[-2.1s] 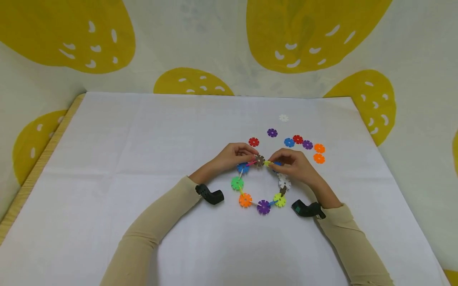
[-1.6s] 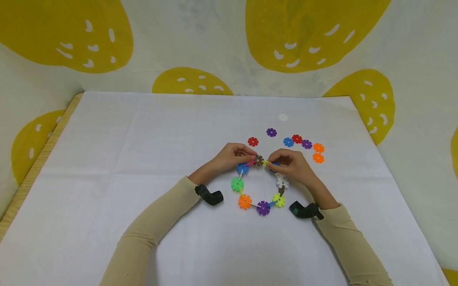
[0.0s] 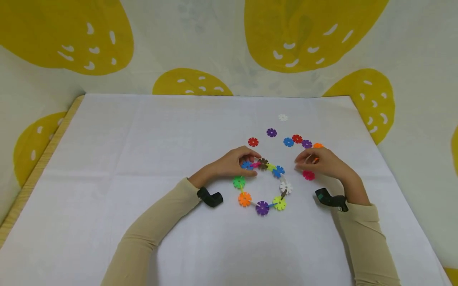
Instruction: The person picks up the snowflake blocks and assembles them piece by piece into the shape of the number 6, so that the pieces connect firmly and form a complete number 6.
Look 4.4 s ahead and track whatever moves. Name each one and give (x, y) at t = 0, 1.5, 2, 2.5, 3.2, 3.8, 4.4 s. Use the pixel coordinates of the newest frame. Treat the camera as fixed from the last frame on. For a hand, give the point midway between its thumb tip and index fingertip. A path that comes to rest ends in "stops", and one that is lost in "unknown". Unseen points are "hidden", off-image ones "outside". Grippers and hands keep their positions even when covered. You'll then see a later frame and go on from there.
pink snowflake block: (308, 175) (280, 163) (269, 163) stops
right hand: (303, 166) (287, 162) (276, 164) (273, 164) (282, 156) (294, 139) (294, 142)

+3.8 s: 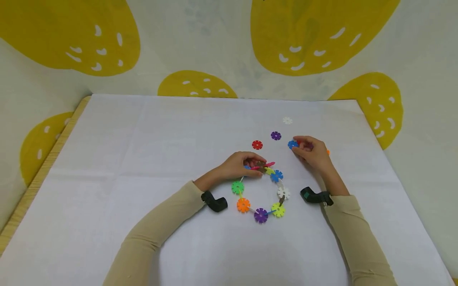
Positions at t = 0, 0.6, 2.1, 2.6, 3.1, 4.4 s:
pink snowflake block: (270, 164) (270, 164) (269, 162) (268, 163) (268, 164) (257, 167)
blue snowflake block: (293, 145) (293, 148) (275, 160) (274, 161) (274, 161) (263, 162)
right hand: (299, 143) (298, 146) (281, 157) (280, 158) (280, 158) (269, 158)

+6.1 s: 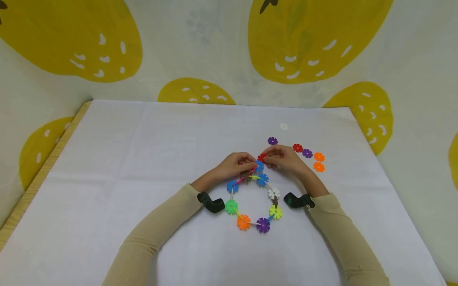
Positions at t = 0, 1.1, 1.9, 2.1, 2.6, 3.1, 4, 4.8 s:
purple snowflake block: (272, 141) (272, 141) (272, 141) (272, 141) (272, 141) (272, 140) (274, 149) (269, 157)
right hand: (268, 157) (271, 165) (270, 167) (270, 165) (275, 151) (276, 137) (279, 145) (275, 152)

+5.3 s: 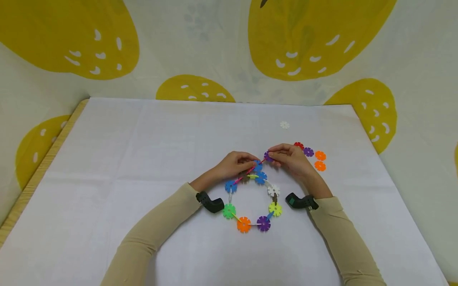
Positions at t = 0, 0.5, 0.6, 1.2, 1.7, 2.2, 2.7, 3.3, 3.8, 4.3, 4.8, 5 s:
red snowflake block: (298, 146) (298, 146) (298, 146) (298, 146) (298, 146) (298, 146) (298, 146) (298, 146) (292, 149) (275, 156) (271, 156) (270, 156)
left hand: (262, 163) (262, 159) (261, 157) (261, 155) (266, 154) stops
right hand: (274, 153) (274, 150) (276, 148) (274, 152) (272, 154) (290, 149) (305, 147) (305, 147) (299, 148) (282, 157) (278, 157) (277, 157)

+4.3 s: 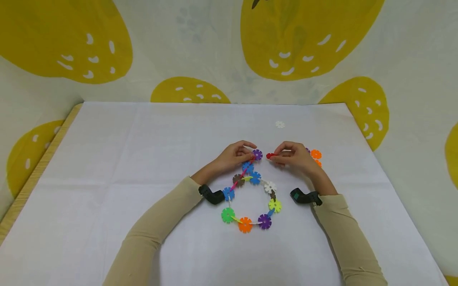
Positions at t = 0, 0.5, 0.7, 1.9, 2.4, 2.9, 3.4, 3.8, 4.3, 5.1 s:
red snowflake block: (271, 156) (267, 156) (266, 156) (267, 153) (267, 157) (265, 159) (264, 158) (263, 159) (269, 164) hidden
left hand: (259, 151) (261, 153) (261, 153) (261, 154) (260, 153) (260, 156) (259, 153) (260, 153) (260, 161) (258, 169)
right hand: (278, 157) (274, 157) (273, 157) (272, 156) (271, 161) (270, 163) (269, 160) (272, 158) (267, 155) (264, 168)

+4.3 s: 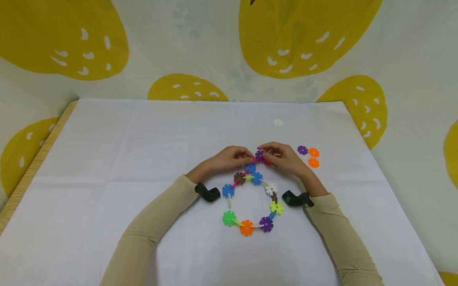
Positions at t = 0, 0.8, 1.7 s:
red snowflake block: (267, 162) hidden (272, 170)
right hand: (265, 153) (262, 166) (270, 163)

